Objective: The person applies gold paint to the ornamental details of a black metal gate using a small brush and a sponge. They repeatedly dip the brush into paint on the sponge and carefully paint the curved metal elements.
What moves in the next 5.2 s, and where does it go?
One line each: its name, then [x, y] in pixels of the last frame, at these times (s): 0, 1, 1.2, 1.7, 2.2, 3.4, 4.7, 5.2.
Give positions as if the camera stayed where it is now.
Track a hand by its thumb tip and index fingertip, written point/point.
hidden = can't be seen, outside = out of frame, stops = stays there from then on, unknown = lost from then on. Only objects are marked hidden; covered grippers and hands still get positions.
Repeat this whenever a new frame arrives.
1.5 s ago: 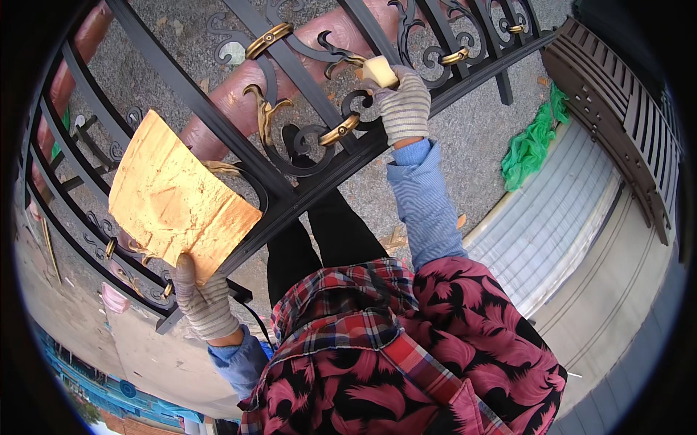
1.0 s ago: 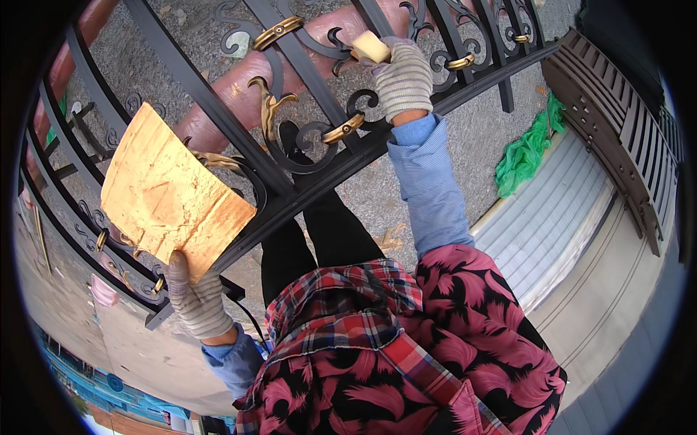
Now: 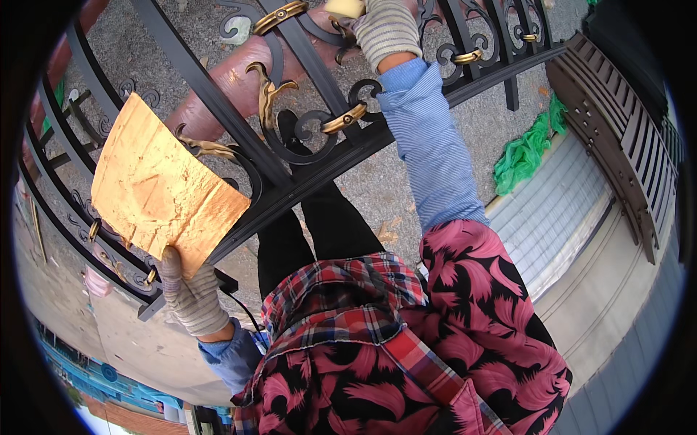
small yellow sponge: [344, 8] [384, 28] [380, 52] [360, 56] [388, 53] [346, 101] [365, 93] [352, 74]
right hand: [343, 13]/[355, 2] [375, 40]/[396, 22] [373, 62]/[392, 45] [361, 68]/[374, 47] [387, 69]/[400, 50] [333, 117]/[361, 92] [351, 102]/[373, 87] [340, 87]/[365, 68]

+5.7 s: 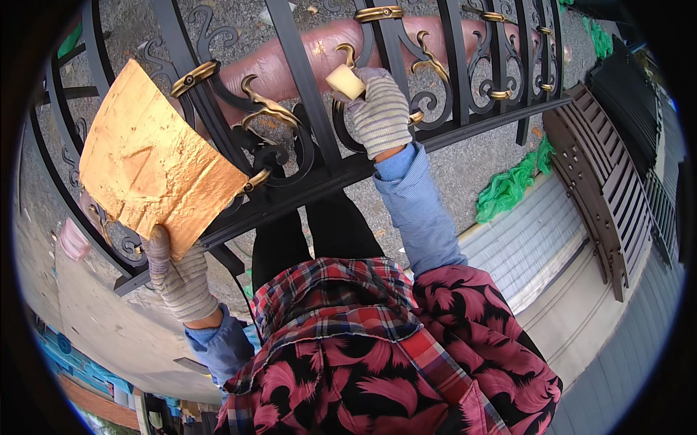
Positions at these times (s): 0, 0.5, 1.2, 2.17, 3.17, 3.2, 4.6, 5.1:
gold-painted cardboard palette: [156, 162] [152, 162] [153, 164] [127, 228] [189, 274] [190, 274] [285, 270] [281, 270]
small yellow sponge: [345, 82] [357, 34] [378, 12] [326, 90] [297, 97] [294, 90] [181, 124] [175, 115]
left hand: [155, 238]/[148, 208] [154, 236]/[147, 207] [157, 236]/[150, 209] [150, 280]/[137, 262] [217, 309]/[204, 293] [219, 309]/[205, 293] [317, 294]/[304, 281] [315, 294]/[300, 280]
right hand: [350, 97]/[358, 76] [362, 44]/[368, 27] [384, 23]/[394, 3] [327, 103]/[329, 73] [298, 86]/[287, 84] [296, 82]/[285, 79] [196, 127]/[182, 112] [191, 119]/[172, 108]

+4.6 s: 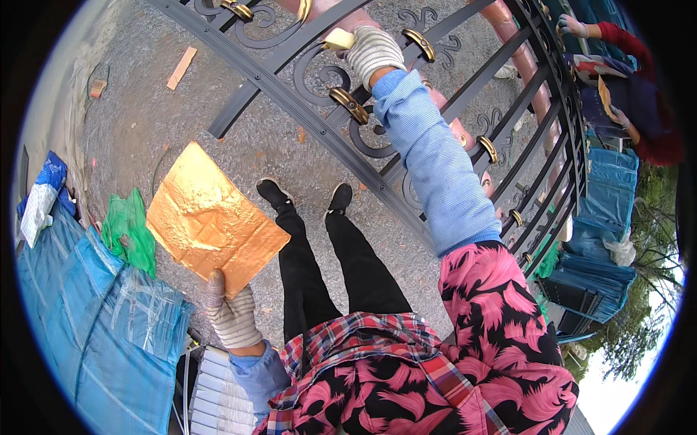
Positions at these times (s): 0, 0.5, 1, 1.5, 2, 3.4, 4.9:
gold-painted cardboard palette: [212, 221] [214, 215] [205, 187] [199, 173] [187, 160] [461, 330] [465, 381]
small yellow sponge: [339, 40] [361, 33] [323, 1] [320, 18] outside [476, 338] [416, 410]
left hand: [214, 278]/[207, 253] [218, 274]/[209, 247] [203, 244]/[193, 219] [192, 228]/[190, 205] [178, 212]/[173, 192] [440, 355]/[446, 327] [463, 387]/[463, 376]
right hand: [340, 56]/[351, 40] [360, 50]/[367, 29] [329, 8]/outside [336, 20]/[326, 7] outside [471, 342]/[489, 333] [418, 414]/[414, 406]

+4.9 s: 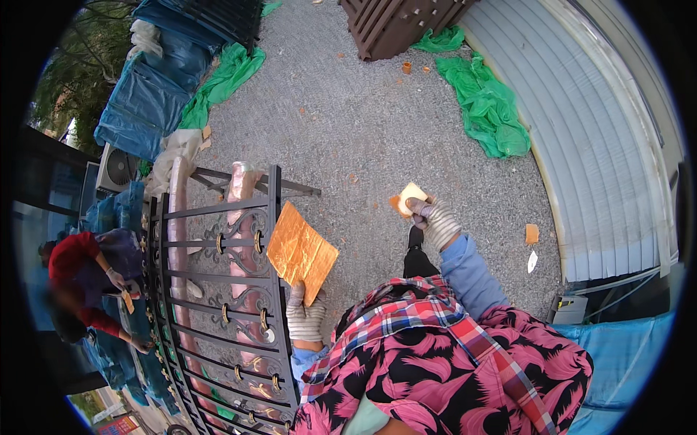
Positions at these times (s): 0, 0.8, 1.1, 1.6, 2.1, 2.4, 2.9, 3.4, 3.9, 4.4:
gold-painted cardboard palette: [301, 252] [380, 64] [384, 40] [352, 44] [371, 46] [372, 64] [381, 72] [385, 77] [389, 76] [394, 76]
small yellow sponge: [409, 200] [415, 77] hidden hidden hidden hidden hidden hidden hidden hidden
left hand: [297, 287]/[297, 274] [371, 76]/[377, 79] [374, 47]/[385, 56] [357, 45]/[357, 53] [375, 47]/[373, 53] [376, 67]/[374, 71] [386, 76]/[383, 79] [389, 80]/[387, 84] unknown
right hand: [408, 202]/[410, 200] [420, 87]/[416, 70] [391, 58]/[385, 48] [399, 32]/[393, 29] [438, 46]/[438, 45] [424, 67]/[429, 62] [412, 65]/[413, 66] stops

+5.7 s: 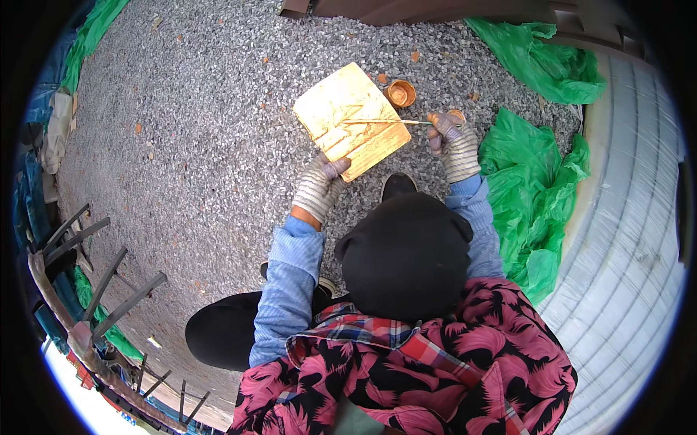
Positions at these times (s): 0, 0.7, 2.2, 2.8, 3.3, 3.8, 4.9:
gold-painted cardboard palette: [351, 121] [294, 116] [273, 105] [286, 115] [290, 111] [291, 111] [283, 113]
small cup of gold paint: [400, 95] [400, 95] [400, 91] [377, 61] [279, 91] [269, 96] [327, 27]
thin paintbrush: [390, 121] [386, 75] [305, 175] [302, 185] [292, 172] stops
left hand: [348, 162]/[347, 142] [307, 155]/[303, 135] [287, 155]/[277, 129] [296, 164]/[294, 141] [301, 162]/[300, 138] [304, 162]/[299, 136] [294, 162]/[292, 137]
right hand: [439, 117]/[433, 118] [453, 88]/[445, 83] [381, 103]/[403, 85] [375, 84]/[380, 40] [330, 83]/[278, 51] [321, 79]/[268, 54] [334, 74]/[346, 1]

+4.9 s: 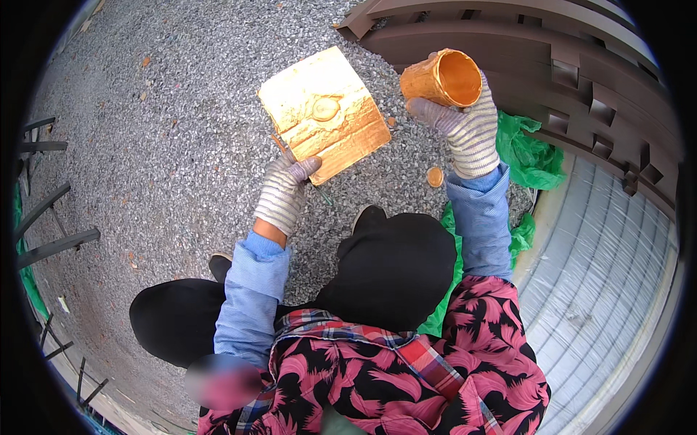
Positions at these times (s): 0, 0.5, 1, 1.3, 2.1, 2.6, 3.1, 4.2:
gold-painted cardboard palette: [323, 114] [311, 112] [309, 105] [310, 97] [322, 104] [283, 105] [260, 99] hidden
small cup of gold paint: [441, 79] [439, 141] [402, 138] stops
thin paintbrush: [303, 170] [300, 176] [297, 182] [309, 169] [441, 154] [418, 145] [383, 139] hidden
left hand: [318, 161]/[317, 139] [306, 159]/[302, 137] [304, 151]/[299, 128] [309, 139]/[300, 118] [320, 152]/[315, 128] [289, 157]/[288, 134] [266, 151]/[272, 129] unknown
right hand: [411, 108]/[441, 63] [418, 146]/[441, 136] [390, 155]/[417, 143] [364, 190]/[366, 170] [446, 177]/[449, 168] [420, 150]/[431, 137] [439, 232]/[449, 201] unknown

